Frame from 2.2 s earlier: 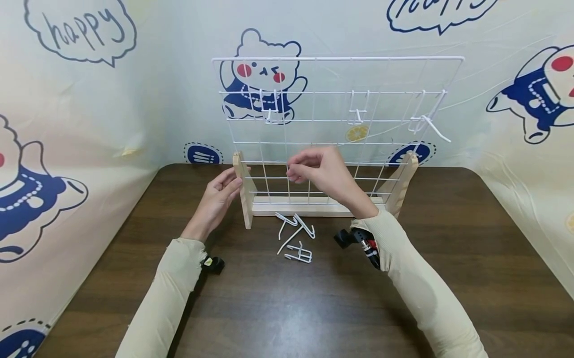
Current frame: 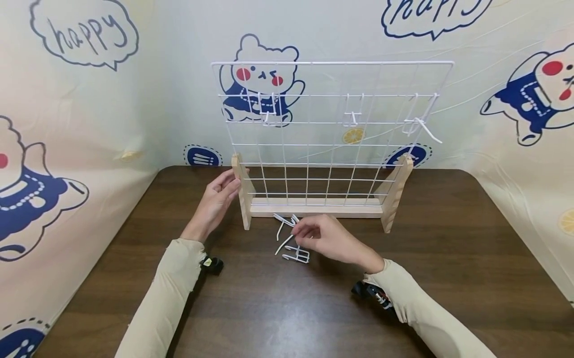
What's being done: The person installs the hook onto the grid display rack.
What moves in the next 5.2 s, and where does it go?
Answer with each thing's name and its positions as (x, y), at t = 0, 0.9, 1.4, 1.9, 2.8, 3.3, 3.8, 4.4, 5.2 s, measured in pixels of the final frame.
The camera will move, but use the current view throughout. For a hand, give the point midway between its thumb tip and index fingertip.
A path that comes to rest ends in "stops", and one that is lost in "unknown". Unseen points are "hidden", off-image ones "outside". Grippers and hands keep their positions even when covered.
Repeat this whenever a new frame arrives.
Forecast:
white wire hook: (297, 255) (295, 256) (295, 259) (295, 259) (293, 257) (295, 252) (299, 248) (317, 238) (342, 209)
right hand: (286, 240) (285, 255) (287, 260) (287, 256) (289, 263) (289, 258) (293, 251) (312, 241) (337, 213)

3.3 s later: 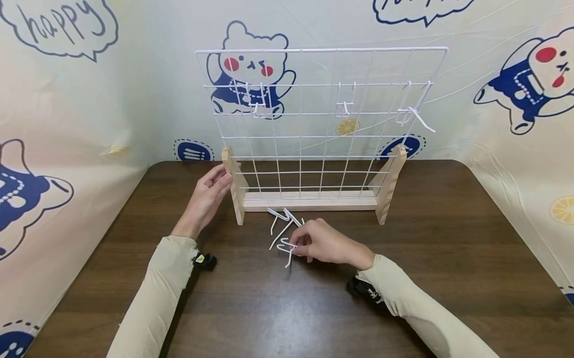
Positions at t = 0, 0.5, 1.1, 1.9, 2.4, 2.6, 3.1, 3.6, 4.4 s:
white wire hook: (289, 248) (292, 243) (310, 233) (335, 203) (344, 189) (348, 185) (358, 165) (356, 167) (357, 171)
right hand: (283, 254) (286, 247) (305, 236) (330, 207) (339, 190) (342, 183) (348, 164) (349, 166) (351, 169)

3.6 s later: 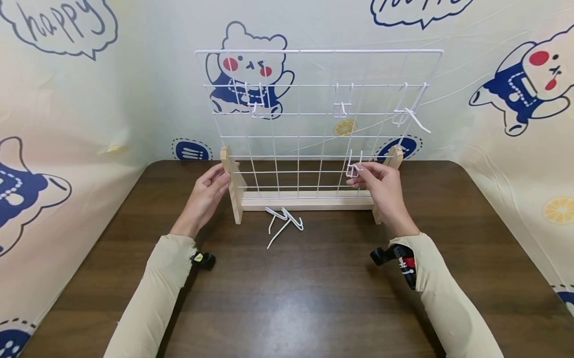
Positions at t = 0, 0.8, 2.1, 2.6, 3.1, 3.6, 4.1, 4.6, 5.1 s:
long white wire hook: (288, 222) (288, 222) (288, 222) (288, 222) (288, 222) (309, 224) (311, 230) (307, 234) (303, 232)
right hand: (347, 166) (349, 169) (326, 195) (308, 210) (290, 226) (306, 218) (301, 226) (297, 233) (302, 234)

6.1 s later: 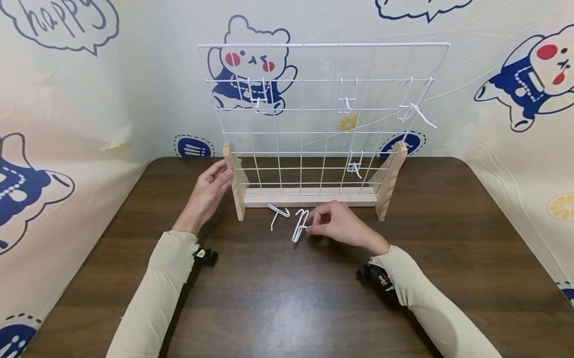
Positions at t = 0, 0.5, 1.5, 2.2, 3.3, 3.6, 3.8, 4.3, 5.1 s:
long white wire hook: (300, 227) (303, 224) (306, 239) (309, 238) (305, 228) (303, 224) (301, 221) (298, 217) (293, 192)
right hand: (303, 231) (305, 231) (294, 237) (304, 237) (300, 226) (297, 222) (296, 220) (291, 215) (287, 192)

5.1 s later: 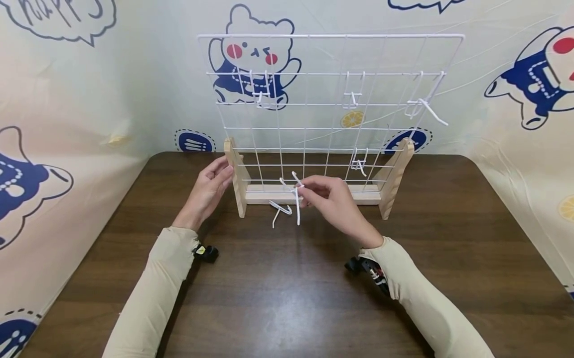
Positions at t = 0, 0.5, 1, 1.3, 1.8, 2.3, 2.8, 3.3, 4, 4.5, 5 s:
long white wire hook: (295, 190) (295, 180) (294, 168) (292, 164) (293, 162) (293, 161) (291, 166) stops
right hand: (289, 190) (290, 179) (285, 169) (284, 165) (283, 163) (284, 162) (283, 168) (282, 181) (277, 193) (271, 203) (266, 212)

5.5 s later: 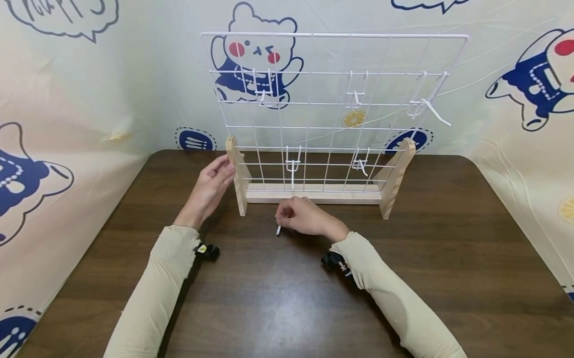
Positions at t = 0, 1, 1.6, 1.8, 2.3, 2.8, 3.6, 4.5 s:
white wire hook: (280, 225) (281, 225) (276, 221) (274, 225) (275, 221) (285, 206) (297, 201) (318, 180)
right hand: (270, 222) (273, 228) (273, 224) (273, 228) (271, 216) (274, 199) (289, 202) (309, 180)

